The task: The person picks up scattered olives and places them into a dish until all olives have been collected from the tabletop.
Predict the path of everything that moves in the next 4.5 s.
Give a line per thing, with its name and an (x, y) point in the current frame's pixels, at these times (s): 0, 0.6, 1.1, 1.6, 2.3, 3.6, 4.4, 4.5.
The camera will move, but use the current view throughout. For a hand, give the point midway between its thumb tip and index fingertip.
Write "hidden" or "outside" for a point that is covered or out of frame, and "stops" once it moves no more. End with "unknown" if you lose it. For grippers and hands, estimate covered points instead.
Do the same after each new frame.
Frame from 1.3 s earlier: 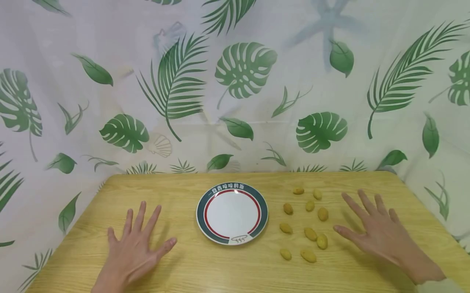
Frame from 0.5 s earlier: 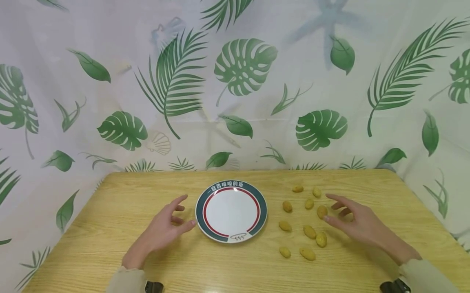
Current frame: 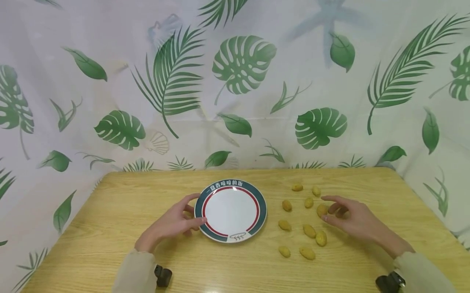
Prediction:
yellow olive: (322, 210) (321, 210) (322, 211) (315, 206) (291, 205) (241, 211) (223, 211) (222, 212)
right hand: (321, 202) (319, 205) (319, 207) (314, 201) (293, 200) (246, 207) (231, 207) (230, 206)

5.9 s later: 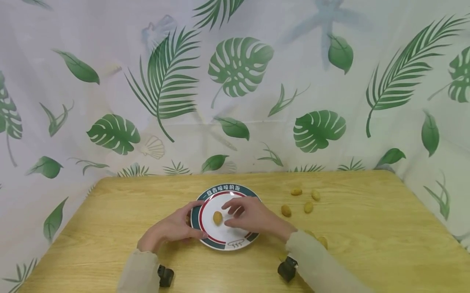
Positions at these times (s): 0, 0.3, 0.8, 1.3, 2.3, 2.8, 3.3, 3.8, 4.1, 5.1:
right hand: (232, 212) (238, 211) (250, 207) (266, 206) (300, 209) (312, 216) (321, 226) (320, 233) stops

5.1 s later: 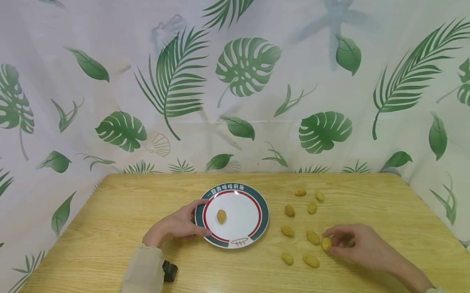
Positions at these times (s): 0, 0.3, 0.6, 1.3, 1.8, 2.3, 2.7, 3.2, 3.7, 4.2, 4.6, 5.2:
yellow olive: (326, 243) (327, 236) (320, 226) (296, 219) (277, 217) (258, 218) (246, 220) (235, 224) (232, 228) stops
right hand: (324, 236) (325, 228) (320, 219) (298, 212) (280, 211) (263, 212) (251, 215) (241, 219) (238, 223) (239, 222) (243, 220) (256, 214)

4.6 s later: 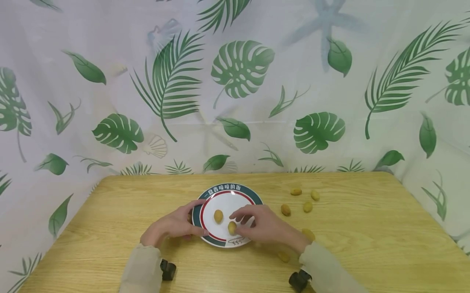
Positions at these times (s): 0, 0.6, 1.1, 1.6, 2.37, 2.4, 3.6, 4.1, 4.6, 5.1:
yellow olive: (308, 235) (308, 235) (308, 235) (308, 235) (308, 235) (308, 235) (309, 235) (309, 234) (310, 233) (303, 221)
right hand: (240, 219) (252, 213) (265, 209) (283, 209) (306, 219) (306, 219) (308, 228) (308, 228) (309, 226) (305, 215)

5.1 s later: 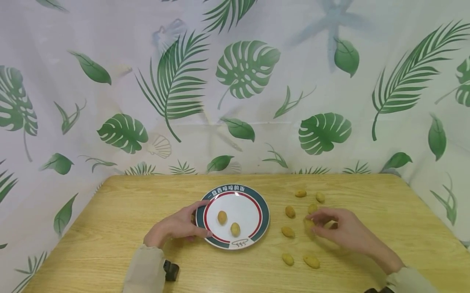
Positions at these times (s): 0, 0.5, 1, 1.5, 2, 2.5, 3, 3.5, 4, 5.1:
yellow olive: (308, 223) (295, 216) (280, 212) (264, 215) (251, 216) (241, 214) (235, 213) stops
right hand: (310, 217) (297, 209) (284, 207) (267, 209) (257, 212) (246, 210) (241, 210) (241, 211) (251, 208) (275, 208)

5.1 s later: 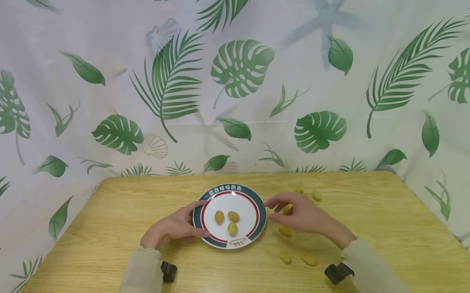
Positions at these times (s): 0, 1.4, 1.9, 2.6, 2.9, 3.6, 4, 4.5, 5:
yellow olive: (308, 259) (308, 259) (308, 259) (308, 259) (308, 259) (308, 258) (308, 257) (306, 244) (297, 226)
right hand: (271, 207) (302, 223) (308, 232) (313, 241) (312, 243) (310, 248) (310, 247) (308, 236) (299, 219)

